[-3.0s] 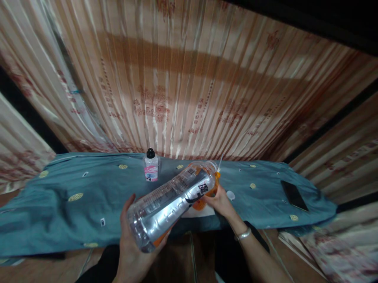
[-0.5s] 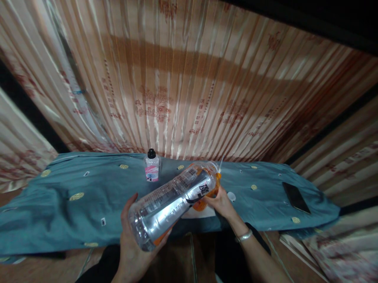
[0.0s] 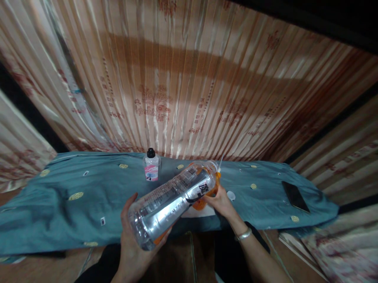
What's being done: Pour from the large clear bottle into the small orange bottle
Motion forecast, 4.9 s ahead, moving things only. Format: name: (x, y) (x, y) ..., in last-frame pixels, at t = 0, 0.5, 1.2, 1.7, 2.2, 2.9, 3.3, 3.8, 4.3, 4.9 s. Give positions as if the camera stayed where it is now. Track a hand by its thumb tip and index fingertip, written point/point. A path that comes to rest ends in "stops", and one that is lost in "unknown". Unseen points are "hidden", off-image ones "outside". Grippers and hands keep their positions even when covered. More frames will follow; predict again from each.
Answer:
right hand: (198, 195)/(202, 180) (198, 194)/(203, 180) (212, 185)/(205, 176) (214, 185)/(206, 175) (214, 185)/(206, 176) (198, 193)/(203, 180) stops

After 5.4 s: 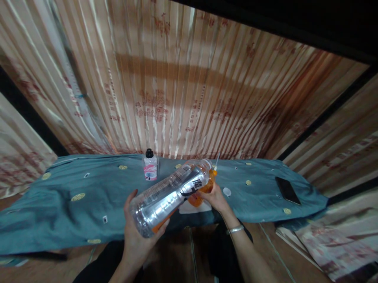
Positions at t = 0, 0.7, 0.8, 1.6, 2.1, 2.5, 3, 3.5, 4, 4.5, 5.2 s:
left hand: (165, 214)/(136, 191) (165, 215)/(135, 191) (165, 214)/(135, 190) (166, 212)/(134, 189) (166, 213)/(134, 190) (166, 212)/(134, 190) (166, 212)/(133, 189) (166, 212)/(132, 190) (166, 212)/(141, 193) (166, 212)/(145, 197) (165, 213)/(141, 197)

